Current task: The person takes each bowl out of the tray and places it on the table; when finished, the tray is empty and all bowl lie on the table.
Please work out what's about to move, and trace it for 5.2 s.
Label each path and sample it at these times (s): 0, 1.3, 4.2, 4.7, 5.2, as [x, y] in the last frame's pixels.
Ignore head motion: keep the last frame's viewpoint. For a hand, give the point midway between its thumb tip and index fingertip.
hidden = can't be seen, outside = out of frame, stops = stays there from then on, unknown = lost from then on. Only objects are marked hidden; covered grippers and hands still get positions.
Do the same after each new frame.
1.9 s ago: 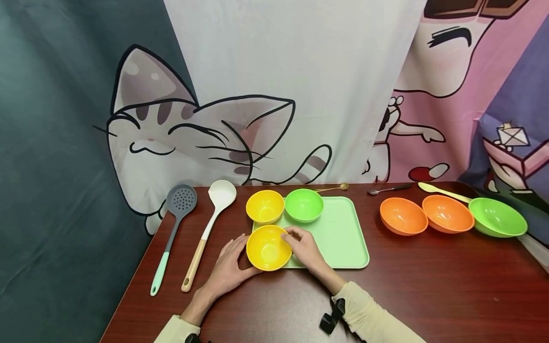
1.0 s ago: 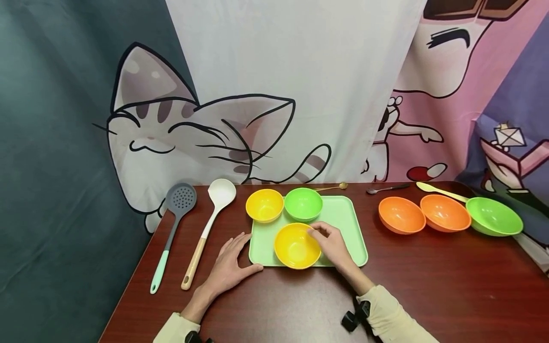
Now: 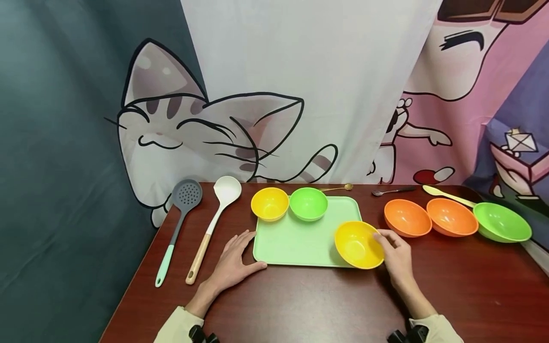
yellow plastic bowl: [359, 245] [418, 256] hidden hidden [526, 266]
right hand: [374, 234] [436, 245] unknown

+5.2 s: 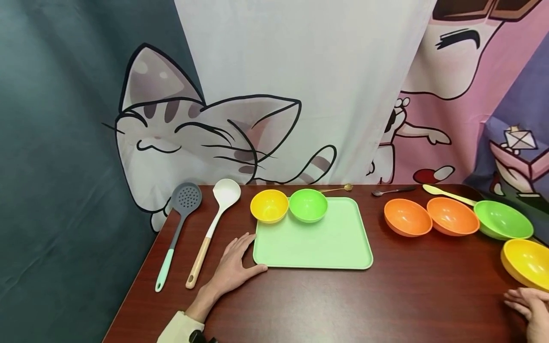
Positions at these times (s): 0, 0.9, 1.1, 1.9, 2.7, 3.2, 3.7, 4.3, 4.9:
green plastic bowl: [308, 205] [308, 205] [308, 205] [308, 205] [308, 205] [308, 205] [308, 208] [306, 217] [304, 225]

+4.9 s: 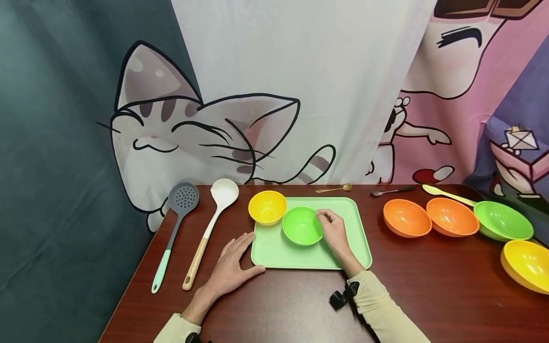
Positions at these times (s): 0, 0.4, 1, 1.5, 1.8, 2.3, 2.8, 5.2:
green plastic bowl: [303, 226] [308, 230] [325, 233] [350, 236] [359, 236] [374, 241] [393, 253] hidden
right hand: [315, 213] [320, 215] [337, 220] [365, 222] [375, 224] [392, 231] [412, 240] unknown

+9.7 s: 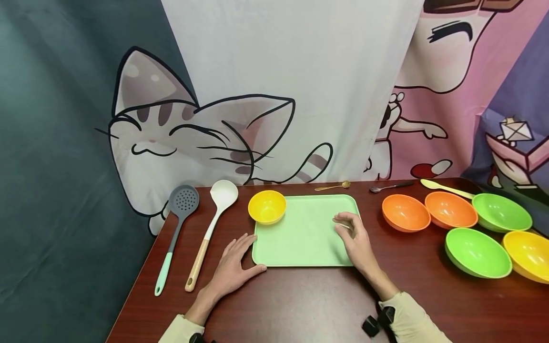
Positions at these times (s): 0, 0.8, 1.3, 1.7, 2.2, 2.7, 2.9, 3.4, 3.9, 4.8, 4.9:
yellow plastic bowl: [267, 207] [267, 207] [267, 207] [267, 207] [267, 208] [264, 220] [264, 224] [266, 226] [266, 231] [284, 240] [291, 239]
right hand: [337, 221] [303, 208] [287, 203] [283, 203] [280, 206] [278, 210] [277, 211] [278, 214] [278, 219] [296, 226] [302, 225]

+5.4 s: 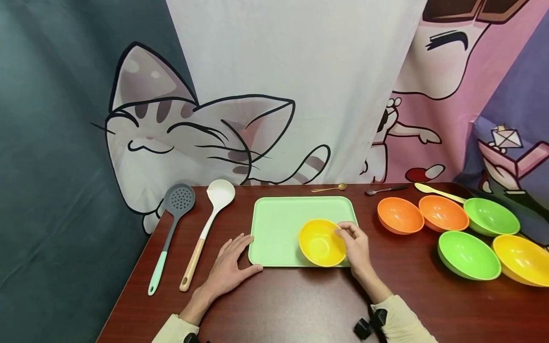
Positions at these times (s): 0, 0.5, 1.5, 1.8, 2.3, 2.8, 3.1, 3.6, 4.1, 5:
yellow plastic bowl: [323, 243] [355, 242] [399, 260] [405, 259] [413, 257] [418, 256] stops
right hand: [336, 230] [371, 234] [421, 259] [431, 263] [441, 267] [450, 270] [462, 273] [438, 283] [376, 278] unknown

